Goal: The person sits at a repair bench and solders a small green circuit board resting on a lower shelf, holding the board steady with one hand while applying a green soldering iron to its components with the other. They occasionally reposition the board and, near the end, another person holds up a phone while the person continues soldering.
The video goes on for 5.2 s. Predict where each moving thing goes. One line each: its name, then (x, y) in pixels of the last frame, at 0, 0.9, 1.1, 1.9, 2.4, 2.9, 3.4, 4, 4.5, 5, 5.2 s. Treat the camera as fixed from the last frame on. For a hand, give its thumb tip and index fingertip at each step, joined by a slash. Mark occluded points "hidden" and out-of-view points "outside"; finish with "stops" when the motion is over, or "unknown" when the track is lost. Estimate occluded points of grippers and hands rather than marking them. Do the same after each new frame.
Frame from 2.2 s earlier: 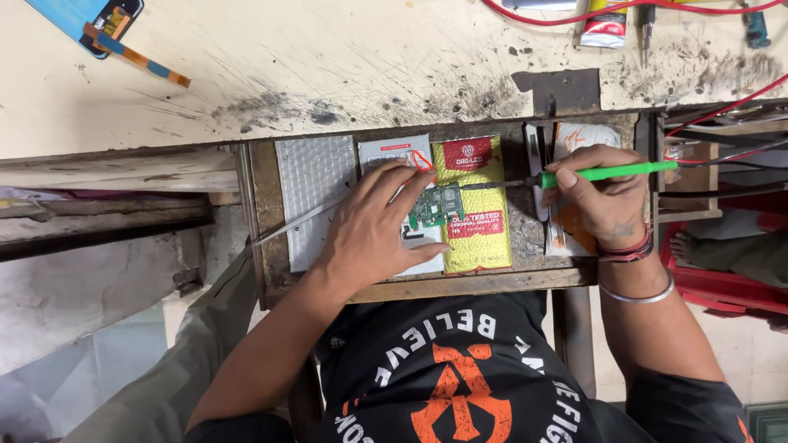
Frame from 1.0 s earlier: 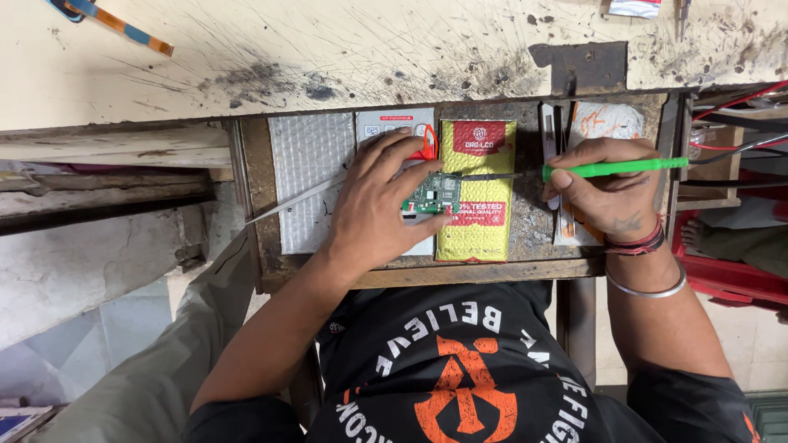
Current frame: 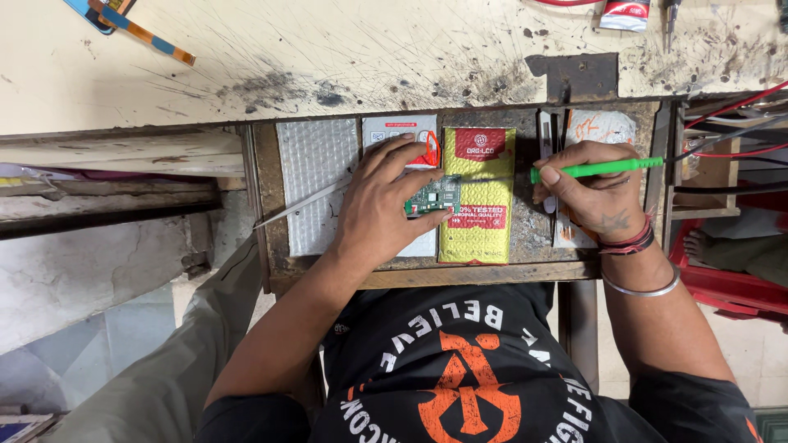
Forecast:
small green circuit board: (432, 196) (428, 194) (429, 192) (431, 189) (419, 185) (416, 182) (420, 185) (428, 184) stops
green soldering iron: (557, 174) (551, 174) (552, 173) (558, 161) (528, 152) (531, 154) (529, 158) (536, 157) (541, 154) (544, 152) (546, 147)
left hand: (444, 216)/(439, 174) (441, 213)/(434, 171) (441, 211)/(434, 170) (443, 208)/(436, 166) (430, 203)/(423, 161) (426, 200)/(420, 160) (430, 203)/(422, 163) (440, 203)/(432, 163) stops
right hand: (546, 171)/(548, 172) (541, 173)/(543, 173) (539, 174)/(541, 175) (550, 159)/(550, 162) (525, 155)/(524, 158) (520, 155)/(518, 159) (519, 158)/(518, 161) (531, 153)/(531, 159) (535, 149)/(534, 151) (540, 147)/(538, 151) (542, 144)/(541, 147)

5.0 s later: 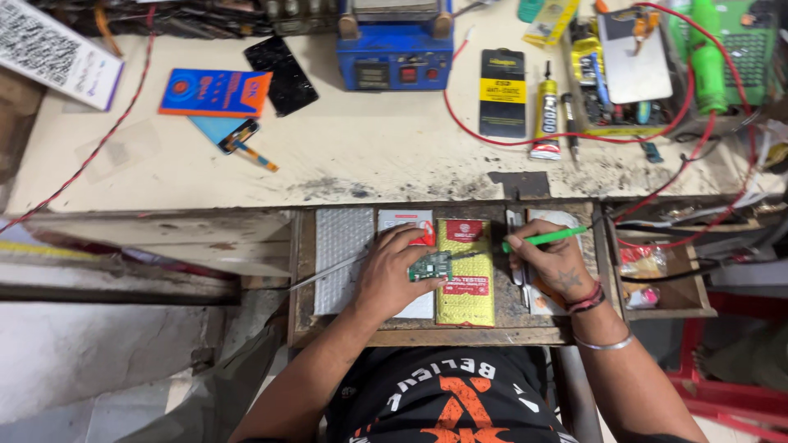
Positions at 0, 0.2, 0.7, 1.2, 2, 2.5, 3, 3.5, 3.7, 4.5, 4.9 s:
green soldering iron: (517, 244) (519, 240) (524, 235) (524, 243) (529, 255) (549, 243) (550, 243) (550, 243) (550, 243) (534, 247) (521, 255)
left hand: (441, 285)/(433, 250) (442, 284)/(434, 250) (446, 279)/(437, 243) (445, 285)/(437, 250) (448, 293)/(438, 259) (431, 279)/(442, 270) (430, 281)/(443, 270) (431, 281)/(445, 271) (432, 275)/(444, 264) (438, 289)/(429, 251) (436, 287)/(428, 255)
right hand: (513, 240)/(513, 243) (515, 238)/(515, 240) (521, 232)/(519, 233) (523, 243)/(523, 243) (526, 251)/(528, 253) (550, 234)/(551, 241) (550, 236)/(551, 242) (550, 237)/(553, 243) (551, 236)/(553, 242) (535, 243)/(534, 245) (521, 254)/(521, 256)

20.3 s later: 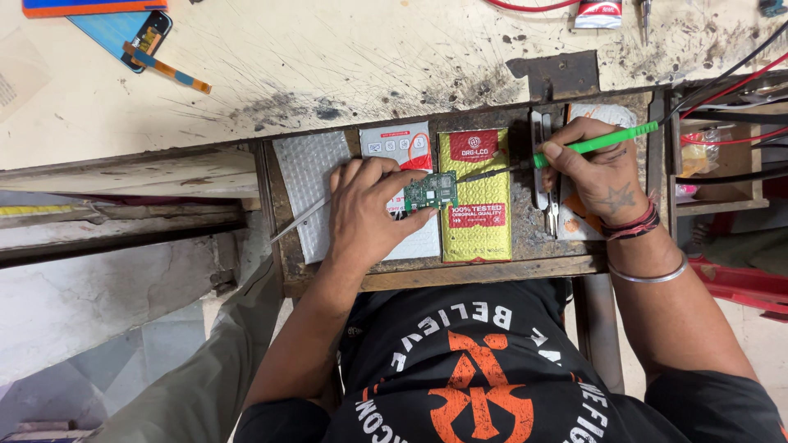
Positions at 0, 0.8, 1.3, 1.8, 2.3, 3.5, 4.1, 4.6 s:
small green circuit board: (430, 192) (427, 187) (427, 168) (427, 164) stops
green soldering iron: (555, 154) (546, 148) (540, 123) stops
left hand: (431, 214)/(421, 178) (430, 208)/(416, 170) (430, 191)/(419, 156) (430, 188)/(416, 152) (429, 186)/(417, 145) stops
right hand: (550, 149)/(552, 154) (544, 146)/(543, 149) (536, 113)/(532, 121) (533, 111)/(528, 120) stops

